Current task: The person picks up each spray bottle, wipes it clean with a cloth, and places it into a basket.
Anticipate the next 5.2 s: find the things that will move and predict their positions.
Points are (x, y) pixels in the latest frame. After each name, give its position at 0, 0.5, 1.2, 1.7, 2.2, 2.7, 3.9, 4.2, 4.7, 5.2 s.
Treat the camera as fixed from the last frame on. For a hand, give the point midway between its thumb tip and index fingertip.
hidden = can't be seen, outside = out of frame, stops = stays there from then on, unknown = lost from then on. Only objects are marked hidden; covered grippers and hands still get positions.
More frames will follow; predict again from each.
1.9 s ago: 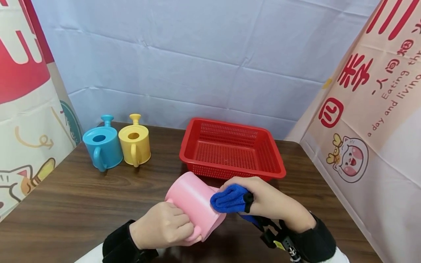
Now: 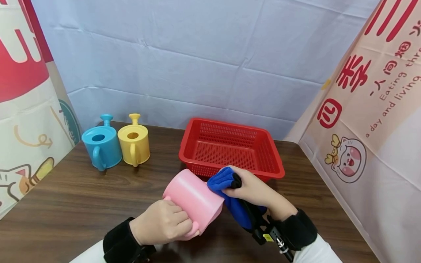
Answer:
pink watering can: (194, 199) (205, 212) (190, 194) (191, 190) (187, 188) (189, 191) (183, 189) (181, 185) (186, 191) (183, 184)
blue cleaning cloth: (228, 190) (220, 185) (225, 181) (222, 172) (218, 187) (220, 177) (214, 188) (219, 195) (231, 173) (220, 195)
left hand: (195, 229) (204, 244) (188, 217) (175, 193) (165, 184) (165, 185) (159, 185) (157, 183) (162, 186) (159, 181)
right hand: (225, 183) (216, 180) (224, 173) (226, 168) (221, 179) (224, 174) (217, 184) (219, 190) (234, 166) (223, 189)

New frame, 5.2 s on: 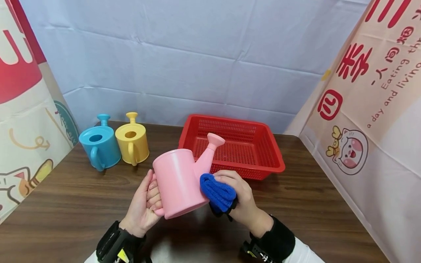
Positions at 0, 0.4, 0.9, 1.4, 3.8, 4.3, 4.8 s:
pink watering can: (181, 183) (186, 188) (184, 185) (183, 191) (187, 208) stops
blue cleaning cloth: (218, 193) (228, 173) (221, 185) (226, 178) hidden hidden (236, 207)
left hand: (157, 180) (161, 184) (158, 182) (157, 185) (163, 192) stops
right hand: (221, 186) (231, 167) (223, 180) (228, 172) unknown

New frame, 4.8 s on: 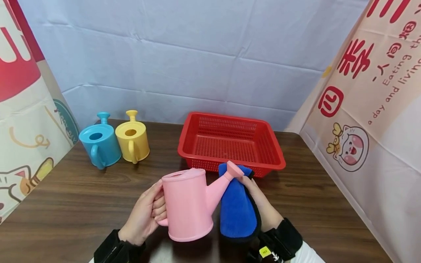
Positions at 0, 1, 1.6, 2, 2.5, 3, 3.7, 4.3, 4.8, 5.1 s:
pink watering can: (187, 205) (185, 196) (187, 200) (187, 197) (185, 201) (190, 208) (188, 202) (177, 182) (184, 163) (186, 160)
blue cleaning cloth: (237, 205) (240, 180) (244, 181) (238, 185) (242, 188) (240, 184) (239, 176) (230, 185) (220, 177) (206, 192)
left hand: (163, 191) (175, 216) (174, 224) (176, 221) (174, 225) (172, 227) (179, 225) (162, 190) (163, 170) (165, 170)
right hand: (240, 171) (243, 164) (245, 165) (239, 170) (243, 165) (242, 168) (242, 166) (233, 172) (221, 172) (206, 189)

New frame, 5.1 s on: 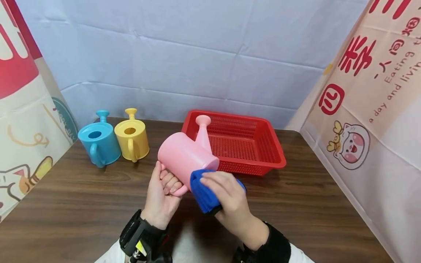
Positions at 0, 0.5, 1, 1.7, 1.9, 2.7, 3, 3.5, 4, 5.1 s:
pink watering can: (186, 159) (186, 160) (183, 159) (181, 166) (181, 162) (188, 164) (210, 165) (249, 140) (260, 140) (257, 148)
blue cleaning cloth: (206, 191) (213, 190) (201, 200) (221, 177) (213, 188) (227, 188) (254, 171) (288, 178) (300, 182) (280, 183)
left hand: (164, 169) (164, 170) (162, 172) (162, 177) (161, 177) (166, 177) (179, 168) (234, 145) (253, 141) (248, 158)
right hand: (206, 188) (216, 182) (206, 193) (223, 172) (215, 183) (230, 182) (257, 165) (295, 167) (308, 172) (286, 175)

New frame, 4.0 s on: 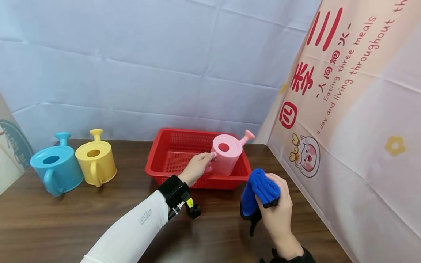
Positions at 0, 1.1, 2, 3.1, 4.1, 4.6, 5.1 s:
pink watering can: (225, 154) (224, 162) (220, 164) stops
blue cleaning cloth: (259, 191) (246, 194) (222, 201) (214, 205) (160, 207) (161, 208) (156, 219)
yellow watering can: (96, 162) (96, 162) (96, 162) (92, 165) (140, 178) (146, 175) (140, 175)
left hand: (221, 156) (219, 172) (129, 157) (98, 171) (145, 200) (150, 196) (138, 188)
right hand: (265, 181) (251, 186) (226, 192) (217, 198) (163, 195) (164, 198) (160, 214)

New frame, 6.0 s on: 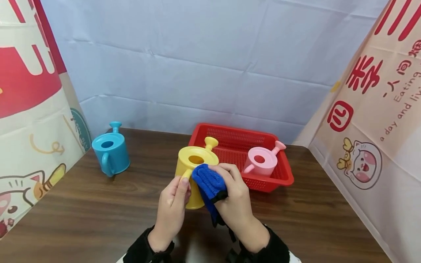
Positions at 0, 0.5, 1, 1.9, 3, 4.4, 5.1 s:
blue cleaning cloth: (210, 186) (193, 207) (197, 205) (198, 206) (199, 220) (199, 197) (191, 210)
yellow watering can: (193, 171) (189, 164) (192, 164) (194, 171) (193, 184) (185, 189) (174, 171)
left hand: (194, 185) (183, 177) (188, 181) (188, 182) (181, 187) (177, 192) (157, 185)
right hand: (212, 179) (198, 201) (201, 198) (203, 200) (202, 215) (202, 196) (195, 207)

